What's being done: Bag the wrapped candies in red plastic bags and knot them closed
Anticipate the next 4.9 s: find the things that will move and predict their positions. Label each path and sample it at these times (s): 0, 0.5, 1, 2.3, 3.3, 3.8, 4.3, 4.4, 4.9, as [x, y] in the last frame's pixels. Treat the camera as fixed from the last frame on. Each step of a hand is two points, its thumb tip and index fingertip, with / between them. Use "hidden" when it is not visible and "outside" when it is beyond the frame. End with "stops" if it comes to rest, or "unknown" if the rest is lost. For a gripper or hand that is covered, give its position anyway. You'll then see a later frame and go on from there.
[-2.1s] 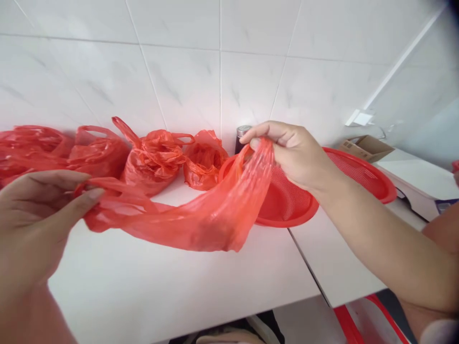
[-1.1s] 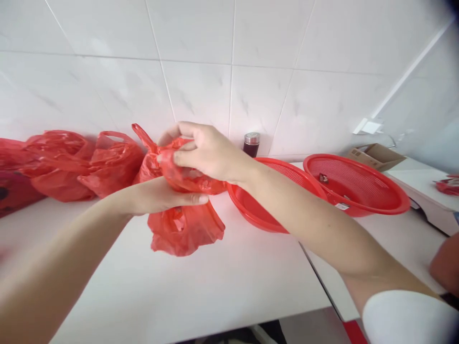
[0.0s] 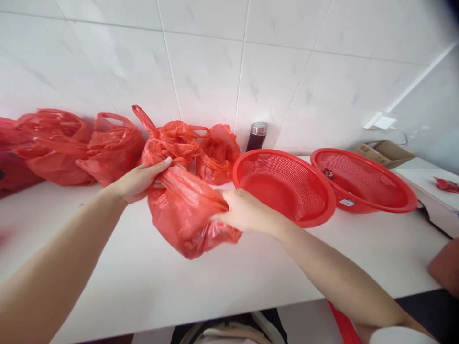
red plastic bag: [188, 212] [185, 218] [199, 222] [196, 243] [201, 237] [202, 242] [191, 239] [188, 245] [187, 250]
left hand: [173, 157]/[184, 165] [204, 173]/[211, 191] unknown
right hand: [215, 220]/[212, 216] [216, 183]/[210, 170] [199, 208]/[198, 204] [211, 237]/[222, 224] [229, 227]/[223, 224] [209, 229]/[207, 217] [216, 221]/[203, 216] [211, 229]/[197, 220] [222, 216]/[210, 202]

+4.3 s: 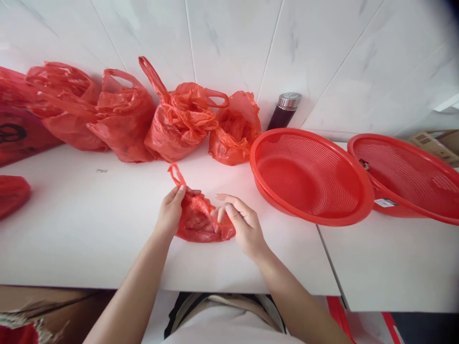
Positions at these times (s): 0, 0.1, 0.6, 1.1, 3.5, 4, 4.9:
red plastic bag: [201, 220] [197, 226] [196, 234] [206, 225] outside outside outside
left hand: [187, 186]/[193, 195] [179, 185]/[183, 193] [165, 188]/[175, 191] [196, 204]/[196, 202] outside outside outside
right hand: [229, 206]/[215, 198] [223, 215]/[208, 202] [237, 202]/[225, 184] [220, 196]/[240, 163] [213, 204]/[207, 203] [213, 205]/[206, 205] [212, 207]/[205, 207]

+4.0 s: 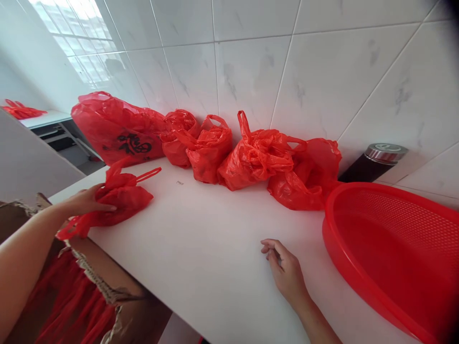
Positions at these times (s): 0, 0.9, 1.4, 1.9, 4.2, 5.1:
red plastic bag: [122, 204] [126, 210] [133, 216] [141, 225] [159, 194] hidden
left hand: [118, 202]/[106, 190] [125, 195]/[127, 191] unknown
right hand: [271, 251]/[262, 247] [270, 252]/[260, 248] [271, 254]/[261, 249] [271, 255]/[261, 250] [342, 188]/[334, 178] outside

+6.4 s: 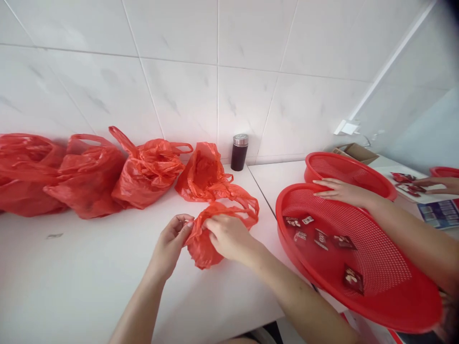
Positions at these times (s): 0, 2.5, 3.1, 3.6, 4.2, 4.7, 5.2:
red plastic bag: [209, 239] [214, 303] [228, 270] [239, 272] [239, 267] [245, 264] [239, 260]
handful of red wrapped candies: [305, 231] [305, 231] [305, 231] [267, 186] [266, 172] [233, 246] [233, 246]
handful of red wrapped candies: [349, 260] [349, 260] [349, 260] [349, 260] [349, 260] [349, 260] [274, 209]
left hand: [195, 223]/[193, 222] [163, 276]/[173, 257] [187, 257]/[191, 238] [194, 258]/[198, 240] [202, 254]/[199, 234] [212, 248]/[204, 223] [206, 256]/[197, 226]
right hand: [213, 233]/[203, 235] [313, 283]/[298, 245] [272, 199]/[272, 177] [257, 195]/[263, 182] [261, 181]/[258, 176] [243, 224]/[237, 213] [379, 166]/[362, 160]

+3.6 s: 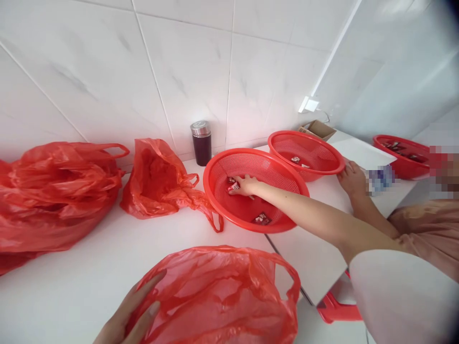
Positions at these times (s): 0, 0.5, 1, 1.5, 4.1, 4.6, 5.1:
red plastic bag: [215, 298] [212, 299] [217, 301] [211, 293] outside hidden [57, 276]
handful of red wrapped candies: [235, 186] [232, 170] [200, 278] [200, 278] hidden hidden hidden
handful of red wrapped candies: [262, 218] [262, 218] [262, 218] [249, 203] hidden hidden hidden
left hand: [151, 306]/[158, 275] [156, 306]/[156, 270] [167, 298]/[157, 258] [162, 307]/[147, 263] unknown
right hand: [228, 194]/[234, 177] [229, 181]/[225, 174] [204, 257]/[197, 238] [345, 147]/[328, 141] [201, 313]/[186, 282] [186, 192]/[171, 209] [170, 143]/[145, 152]

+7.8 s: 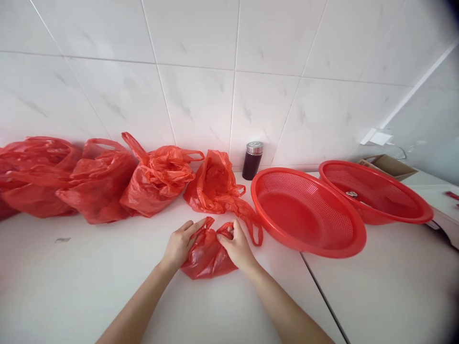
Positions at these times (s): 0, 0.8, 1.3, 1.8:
red plastic bag: [208, 254] [213, 244] [210, 254] [204, 255]
left hand: [198, 230]/[207, 219] [192, 232]/[205, 223] [208, 231]/[214, 220] [189, 218]/[194, 225]
right hand: [221, 235]/[229, 233] [233, 232]/[232, 230] [214, 234]/[216, 227] [222, 236]/[226, 243]

